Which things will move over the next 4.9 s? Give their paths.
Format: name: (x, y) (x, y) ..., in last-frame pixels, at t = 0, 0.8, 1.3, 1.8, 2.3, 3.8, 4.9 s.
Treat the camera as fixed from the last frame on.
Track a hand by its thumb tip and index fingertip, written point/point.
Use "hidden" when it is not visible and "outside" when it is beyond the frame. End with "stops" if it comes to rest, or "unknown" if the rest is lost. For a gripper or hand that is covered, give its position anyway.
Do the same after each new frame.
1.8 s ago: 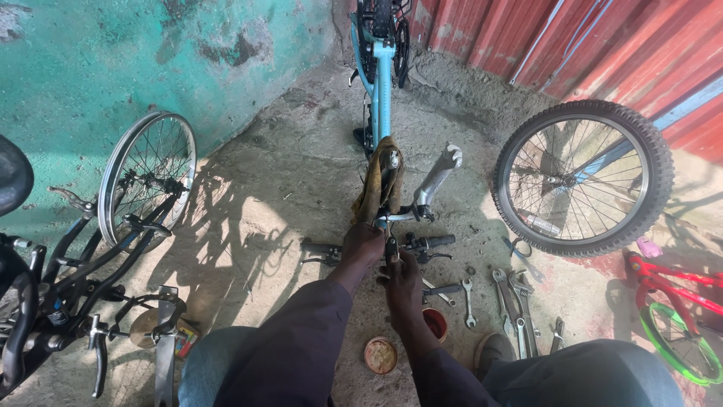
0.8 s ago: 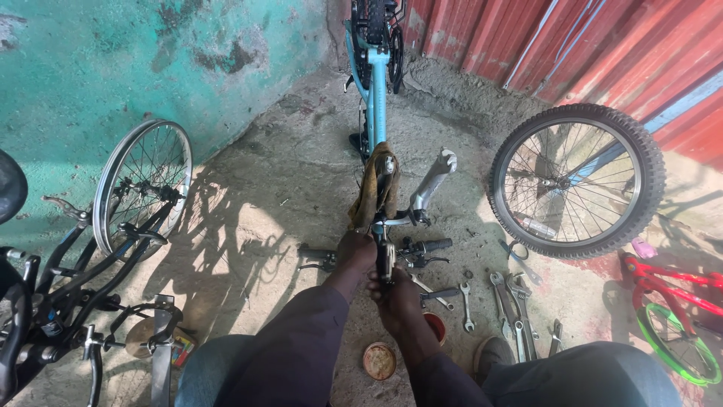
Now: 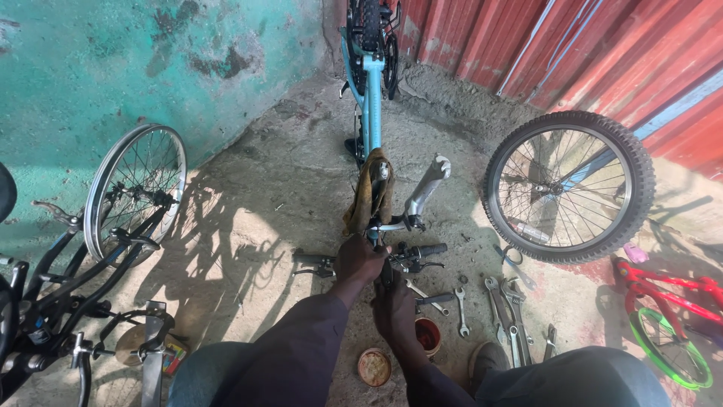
left hand: (393, 245)/(371, 252) (401, 251)/(376, 264) (382, 243)/(384, 262) (385, 240)/(387, 259) (403, 258)/(373, 255) (394, 248)/(384, 259) (390, 253)/(392, 256)
right hand: (381, 277)/(382, 278) (386, 271)/(389, 270) (378, 285)/(372, 279) (381, 278)/(383, 279) (382, 288)/(389, 269) (403, 272)/(369, 284) (380, 284)/(386, 283)

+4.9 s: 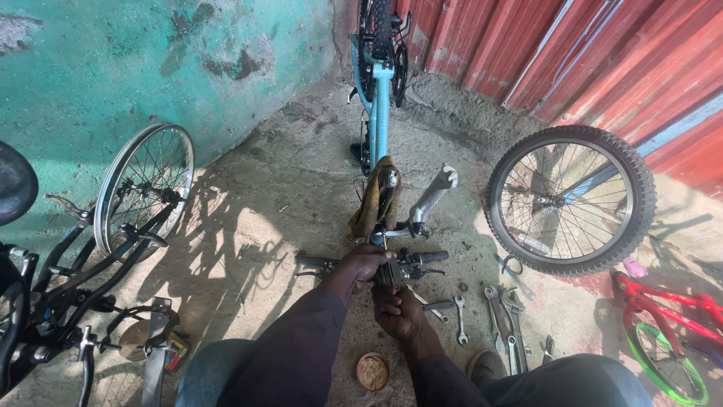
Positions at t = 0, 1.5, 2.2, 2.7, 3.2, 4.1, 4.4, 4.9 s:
left hand: (395, 253)/(397, 256) (382, 243)/(388, 249) (384, 239)/(393, 247) (384, 259)/(377, 272) (377, 252)/(370, 265) (400, 247)/(370, 251) (385, 258)/(388, 270) (402, 265)/(383, 275)
right hand: (384, 284)/(389, 283) (381, 272)/(386, 282) (377, 274)/(393, 268) (385, 271)/(385, 289) (407, 274)/(384, 281) (378, 282)/(372, 291) (400, 277)/(382, 286) (394, 276)/(384, 287)

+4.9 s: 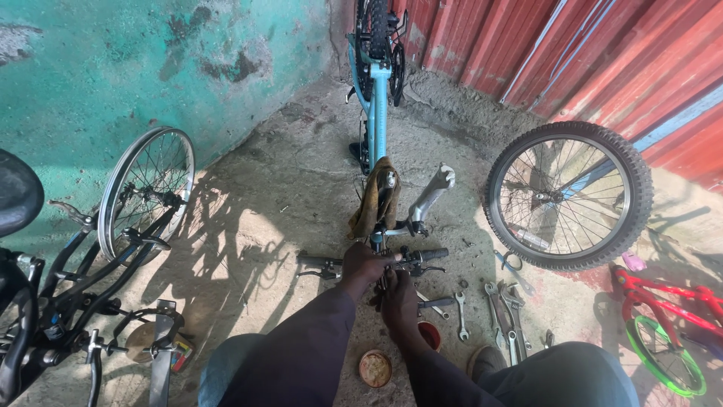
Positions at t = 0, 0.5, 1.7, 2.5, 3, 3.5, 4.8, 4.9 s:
black folding multi-tool: (387, 278) (388, 267) (389, 270) (387, 278) hidden hidden (381, 263) (378, 267)
left hand: (401, 257)/(382, 268) (378, 258)/(387, 250) (398, 253)/(386, 257) (401, 256)/(379, 260) (399, 257)/(377, 256) (394, 256)/(375, 255) (380, 235)/(377, 254) (373, 246)/(373, 254)
right hand: (394, 268)/(384, 279) (386, 278)/(379, 274) (381, 270)/(391, 274) (390, 268)/(385, 276) (374, 270)/(386, 266) (375, 272)/(385, 269) (388, 255)/(376, 261) (383, 258)/(370, 273)

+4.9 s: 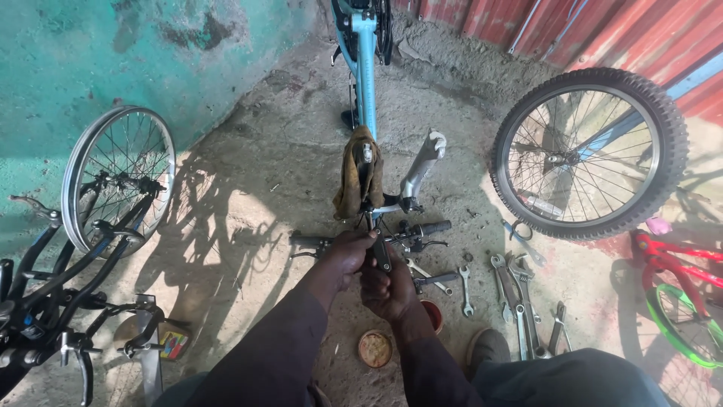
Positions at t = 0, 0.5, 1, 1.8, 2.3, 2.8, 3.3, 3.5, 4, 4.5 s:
left hand: (374, 233)/(375, 240) (392, 230)/(378, 248) (395, 241)/(376, 242) (384, 228)/(377, 234) (389, 225)/(391, 232) (384, 220)/(392, 225) (398, 233)/(389, 240) (397, 241)/(392, 241) (402, 229)/(388, 241) (380, 230)/(374, 240)
right hand: (386, 243)/(373, 261) (387, 260)/(378, 253) (385, 255)/(376, 268) (379, 248)/(378, 258) (373, 244)/(377, 254) (376, 249)/(391, 254) (383, 247)/(377, 255) (395, 247)/(380, 251) (394, 249)/(365, 273) (385, 233)/(367, 254)

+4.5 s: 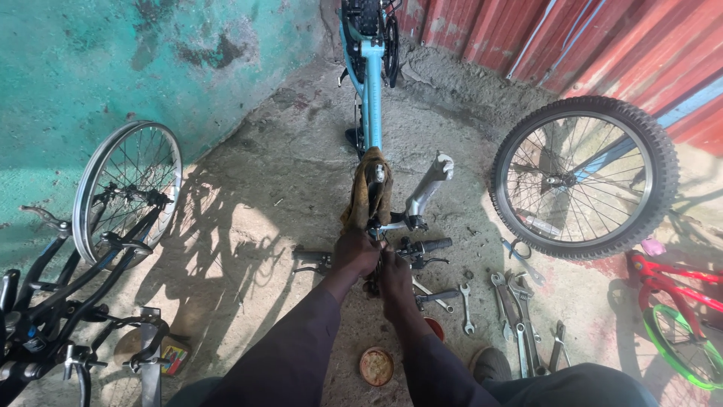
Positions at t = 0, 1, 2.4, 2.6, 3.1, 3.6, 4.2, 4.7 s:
black folding multi-tool: (376, 275) (367, 275) (375, 270) (379, 263) (383, 248) (383, 244) stops
brown rag: (360, 193) (360, 193) (360, 193) (360, 193) (360, 193) (360, 193) (379, 189) (389, 187)
left hand: (381, 241)/(375, 251) (366, 197)/(349, 202) (390, 234)/(374, 240) (378, 238)/(370, 239) (387, 157)/(394, 135) (392, 168)/(403, 156) (395, 170)/(402, 156) (392, 165)/(382, 146)
right hand: (387, 243)/(368, 263) (379, 256)/(353, 265) (383, 243)/(369, 267) (368, 256)/(361, 266) (377, 239)/(377, 249) (380, 240)/(383, 248) (379, 235)/(381, 247) (365, 243)/(376, 248)

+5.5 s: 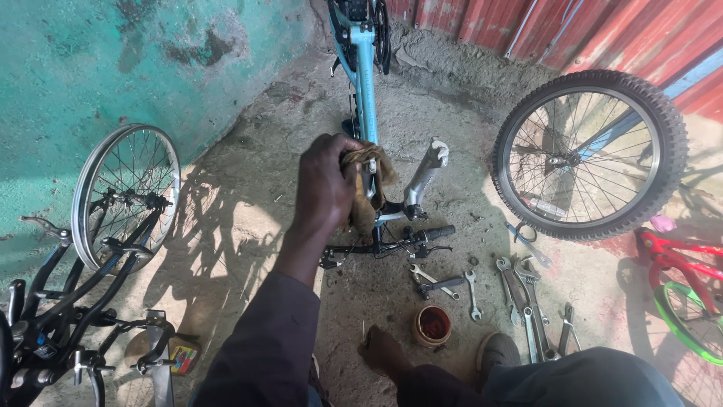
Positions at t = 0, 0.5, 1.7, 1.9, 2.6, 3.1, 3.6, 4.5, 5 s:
brown rag: (364, 187) (330, 203) (352, 316) stops
light blue bicycle: (367, 119) (367, 119) (360, 119) (360, 121) (354, 124) stops
left hand: (353, 161)/(354, 156) (329, 212)/(308, 246) (346, 240)/(345, 236) (351, 230)/(340, 231) (302, 176)/(307, 182) (266, 213)/(262, 209) (346, 241)/(345, 233) (357, 237)/(347, 235) (375, 240)/(359, 247)
right hand: (359, 344)/(370, 342) (389, 331)/(390, 331) (370, 296)/(369, 273) (412, 234)/(419, 234) (415, 228)/(411, 231) (420, 224)/(433, 219) (406, 239)/(400, 222) (410, 235)/(410, 224) (403, 237)/(403, 228)

